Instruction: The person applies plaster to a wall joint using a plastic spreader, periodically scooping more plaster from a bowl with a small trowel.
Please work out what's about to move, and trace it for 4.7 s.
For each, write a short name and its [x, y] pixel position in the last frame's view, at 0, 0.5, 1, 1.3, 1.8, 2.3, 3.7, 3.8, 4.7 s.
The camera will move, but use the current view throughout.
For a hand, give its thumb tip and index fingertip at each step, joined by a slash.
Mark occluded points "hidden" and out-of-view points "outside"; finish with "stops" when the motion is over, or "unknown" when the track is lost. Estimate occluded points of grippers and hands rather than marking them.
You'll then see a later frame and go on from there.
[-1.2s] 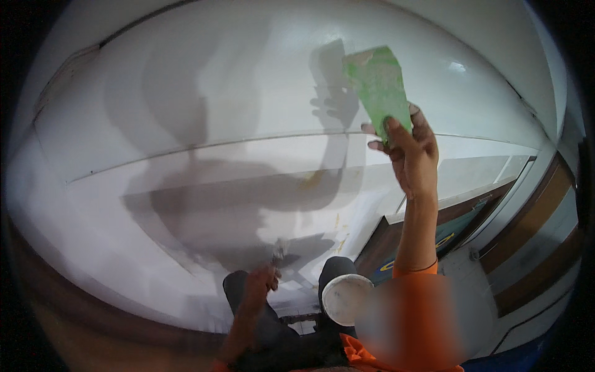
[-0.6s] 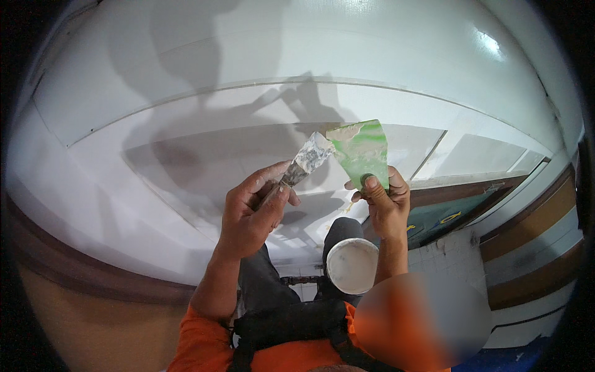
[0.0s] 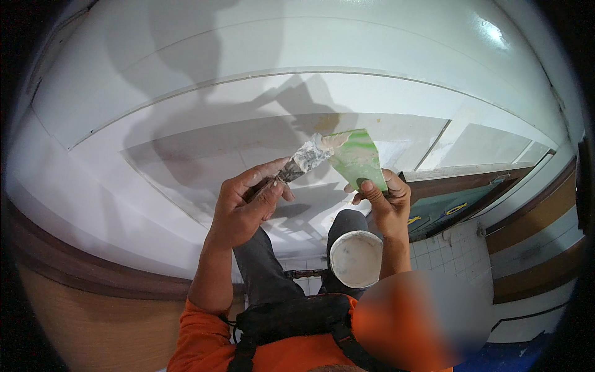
green plastic spreader: [358, 160] [347, 173] [341, 174] [339, 175] [343, 179] [435, 74] outside outside [415, 23]
small metal trowel: [299, 164] [290, 163] [290, 172] [290, 173] [295, 183] [285, 218] [276, 223] [276, 223] [270, 218]
left hand: [278, 182]/[286, 161] [269, 187]/[278, 165] [283, 196]/[283, 174] [285, 197]/[285, 174] [286, 200]/[288, 181] [280, 230]/[282, 223] [271, 234]/[274, 231] [270, 234]/[274, 232] [268, 232]/[268, 230]
right hand: [365, 183]/[360, 174] [360, 187]/[361, 174] [362, 189]/[362, 176] [360, 190]/[359, 178] [364, 196]/[362, 181] [434, 100]/[439, 78] outside outside [438, 35]/[413, 25]

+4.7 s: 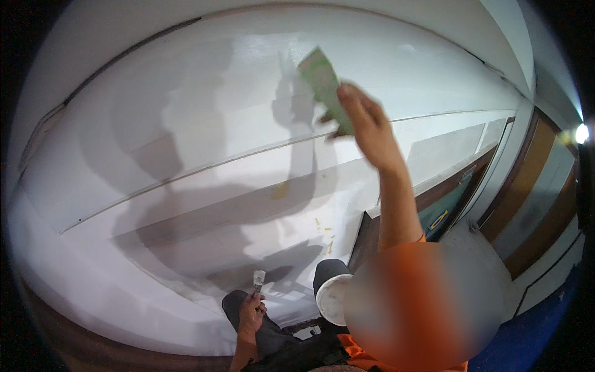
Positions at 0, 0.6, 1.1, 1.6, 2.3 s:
green plastic spreader: [325, 86] [278, 258] [336, 129] [373, 19] [298, 16]
small metal trowel: [258, 284] [242, 252] [249, 251] [258, 285] [258, 286]
left hand: [259, 297]/[259, 295] [258, 270]/[252, 269] [256, 264]/[256, 266] [265, 295]/[263, 296] [264, 297]/[264, 298]
right hand: [345, 90]/[327, 86] [292, 261]/[288, 256] [335, 138]/[332, 143] [368, 31]/[372, 28] [300, 33]/[297, 11]

